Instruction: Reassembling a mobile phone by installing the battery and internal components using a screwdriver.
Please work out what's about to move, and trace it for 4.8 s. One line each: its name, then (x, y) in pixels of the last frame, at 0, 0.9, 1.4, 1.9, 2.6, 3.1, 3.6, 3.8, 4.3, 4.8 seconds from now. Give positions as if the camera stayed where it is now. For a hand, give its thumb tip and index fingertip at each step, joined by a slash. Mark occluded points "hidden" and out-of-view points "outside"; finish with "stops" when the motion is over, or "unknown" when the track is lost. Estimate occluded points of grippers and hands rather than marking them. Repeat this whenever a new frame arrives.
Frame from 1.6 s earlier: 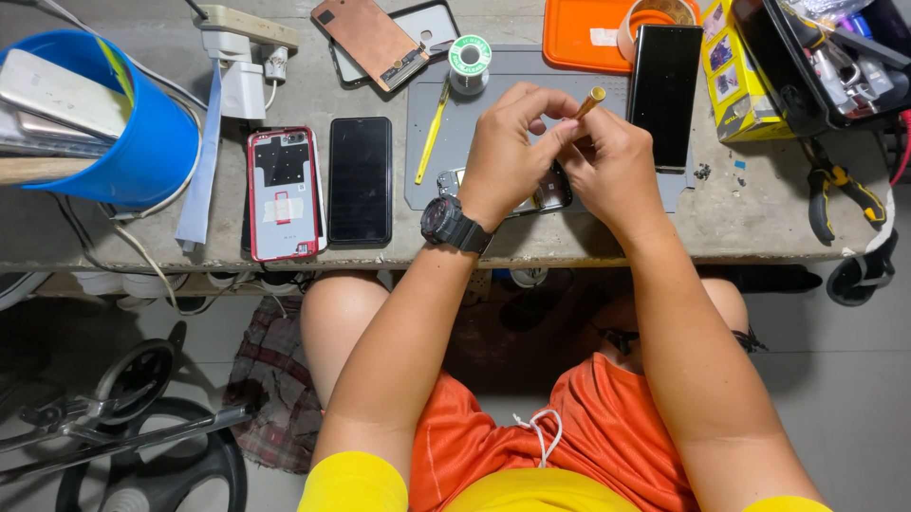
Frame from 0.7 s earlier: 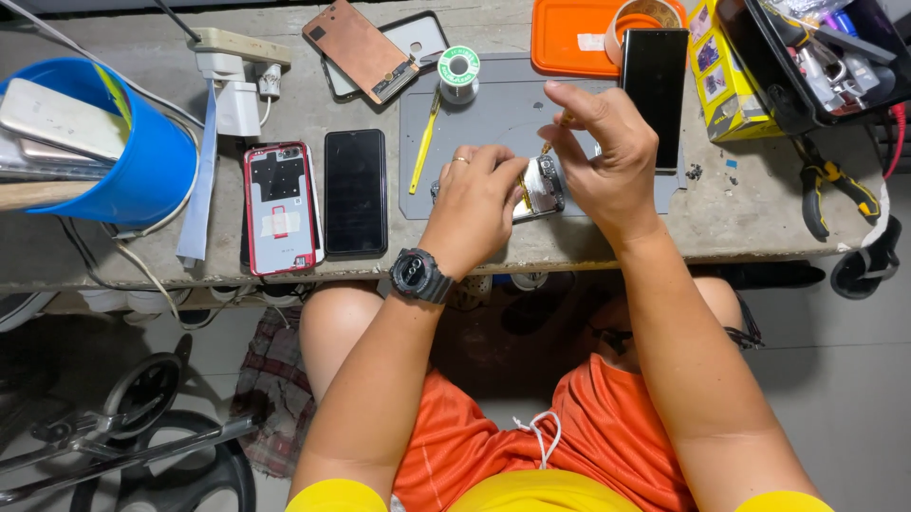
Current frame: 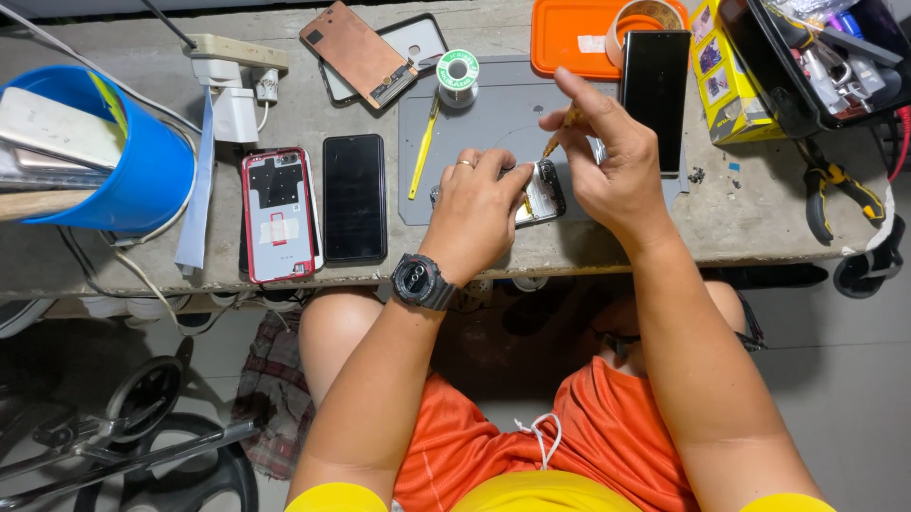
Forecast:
gold precision screwdriver: (564, 128) (562, 131) (562, 129) (673, 110) (590, 87) (583, 87) (595, 86) (570, 85) (531, 102) (574, 124)
left hand: (517, 192)/(529, 168) (507, 194)/(528, 170) (513, 190)/(528, 168) (530, 221)/(525, 151) (531, 220)/(519, 151) (533, 220)/(516, 150) (532, 220)/(513, 151) (533, 223)/(516, 153) (531, 222)/(515, 152) (520, 177)/(518, 155)
right hand: (569, 129)/(559, 76) (540, 135)/(553, 90) (541, 143)/(551, 95) (657, 100)/(672, 101) (561, 96)/(563, 95) (560, 97)/(560, 85) (565, 97)/(565, 90) (565, 100)/(552, 106) (554, 104)/(562, 114) (559, 153)/(560, 160)

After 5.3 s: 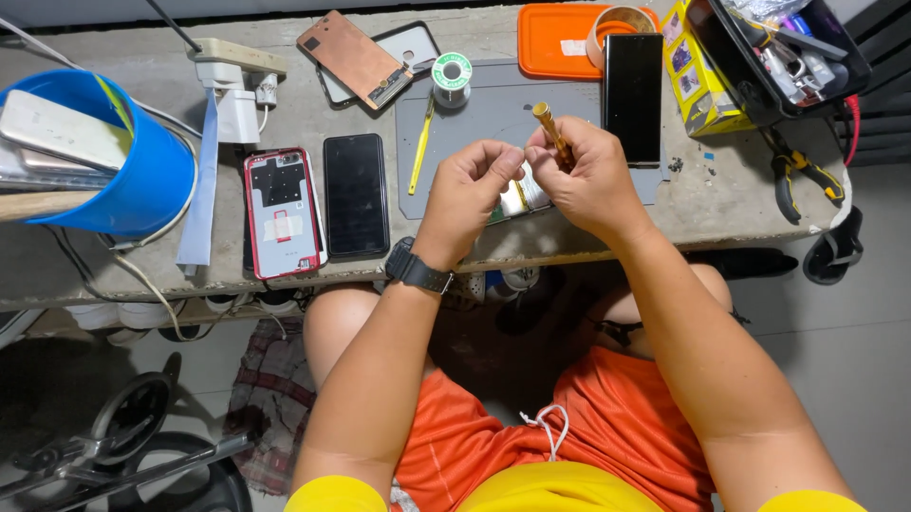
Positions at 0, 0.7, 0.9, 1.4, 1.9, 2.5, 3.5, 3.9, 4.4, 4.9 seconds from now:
gold precision screwdriver: (555, 138) (583, 158) (581, 164) (565, 183) (559, 182) (553, 171) (597, 131) (607, 161) stops
left hand: (518, 151)/(522, 158) (511, 217)/(485, 169) (510, 226)/(483, 169) (510, 231)/(486, 166) (510, 229)/(487, 171) (511, 229)/(487, 172) (509, 226)/(484, 171) (508, 223)/(486, 171) (515, 220)/(516, 169) (514, 221)/(512, 167)
right hand: (536, 150)/(532, 152) (573, 163)/(564, 164) (581, 169)/(572, 168) (574, 190)/(568, 189) (571, 187)/(569, 185) (571, 183)/(572, 186) (592, 150)/(583, 134) (586, 169)/(603, 149) (593, 168)/(607, 154) (588, 175)/(598, 158)

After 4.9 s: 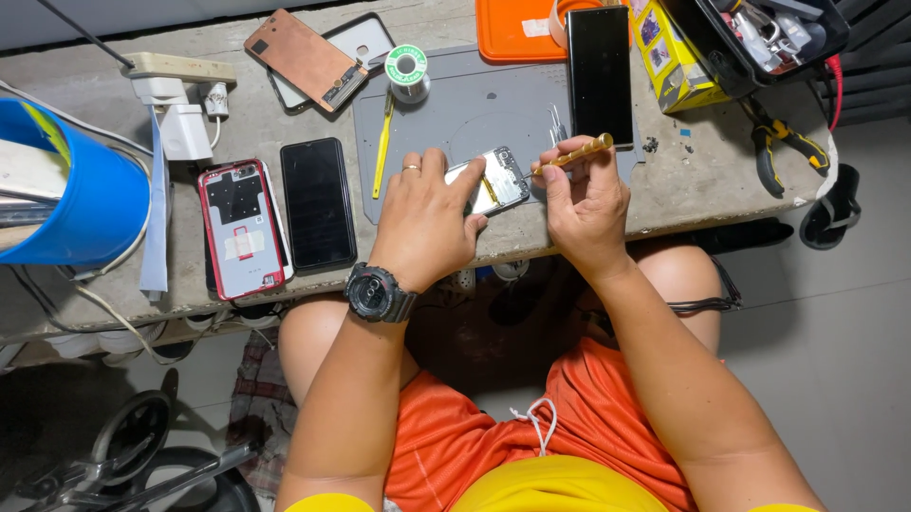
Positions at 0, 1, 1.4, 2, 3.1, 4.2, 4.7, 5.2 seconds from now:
gold precision screwdriver: (572, 156) (539, 146) (533, 147) (537, 146) (538, 147) (440, 100) (382, 93) (383, 92)
left hand: (483, 219)/(477, 163) (485, 219)/(480, 160) (483, 218)/(478, 161) (482, 218)/(477, 161) (481, 218)/(475, 161) (475, 214)/(466, 179) (501, 232)/(475, 203) (502, 232)/(473, 202)
right hand: (553, 166)/(562, 148) (531, 156)/(533, 106) (526, 147)/(523, 97) (529, 149)/(523, 100) (528, 149)/(528, 100) (408, 130)/(406, 113) (368, 124)/(366, 114) (370, 123)/(368, 113)

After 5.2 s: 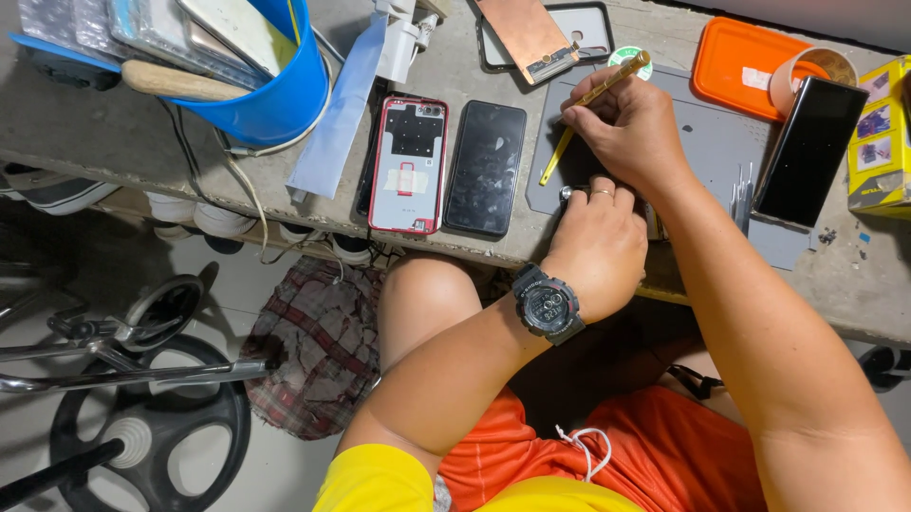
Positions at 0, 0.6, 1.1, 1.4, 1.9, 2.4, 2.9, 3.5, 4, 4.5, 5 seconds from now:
gold precision screwdriver: (602, 87) (698, 120) (756, 178) (736, 174) (731, 174) (730, 172) (709, 165) (710, 160) (718, 158) (718, 159) (707, 166)
left hand: (644, 263)/(624, 223) (638, 270)/(625, 213) (621, 245)/(630, 195) (623, 244)/(631, 197) (622, 246)/(632, 197) (623, 247)/(632, 198) (625, 246)/(625, 211) (625, 245)/(623, 212) (625, 245)/(624, 210) (623, 242)/(624, 213) (641, 229)/(630, 210)
right hand: (570, 111)/(576, 101) (652, 131)/(664, 121) (706, 180)/(722, 170) (688, 178)/(702, 169) (685, 179)/(699, 170) (683, 181)/(693, 172) (670, 180)/(771, 102) (684, 172)/(730, 117) (700, 158)/(739, 108) (688, 156)/(734, 110) (701, 152)/(726, 116)

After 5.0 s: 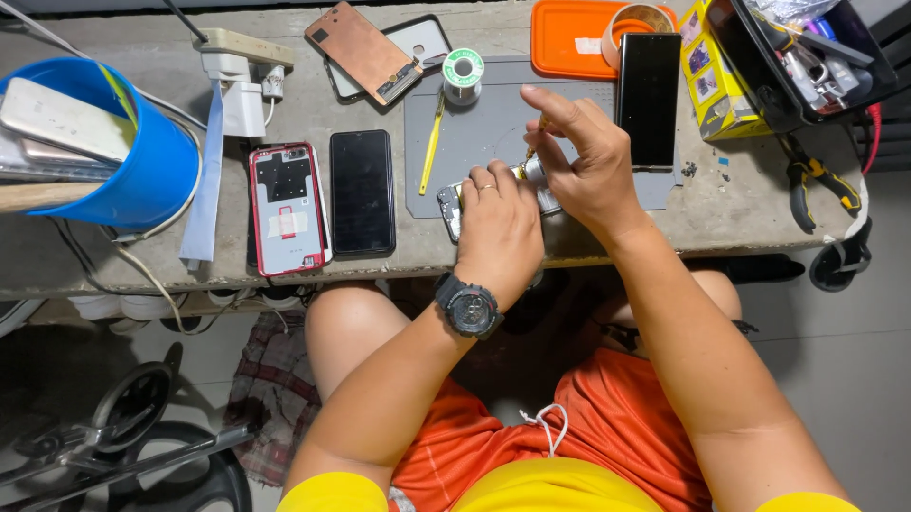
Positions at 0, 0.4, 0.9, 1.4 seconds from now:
gold precision screwdriver: (535, 139) (540, 138) (601, 119) (570, 126)
right hand: (532, 128)/(527, 93) (539, 135)/(533, 102) (594, 117)/(617, 82) (573, 146)/(563, 142)

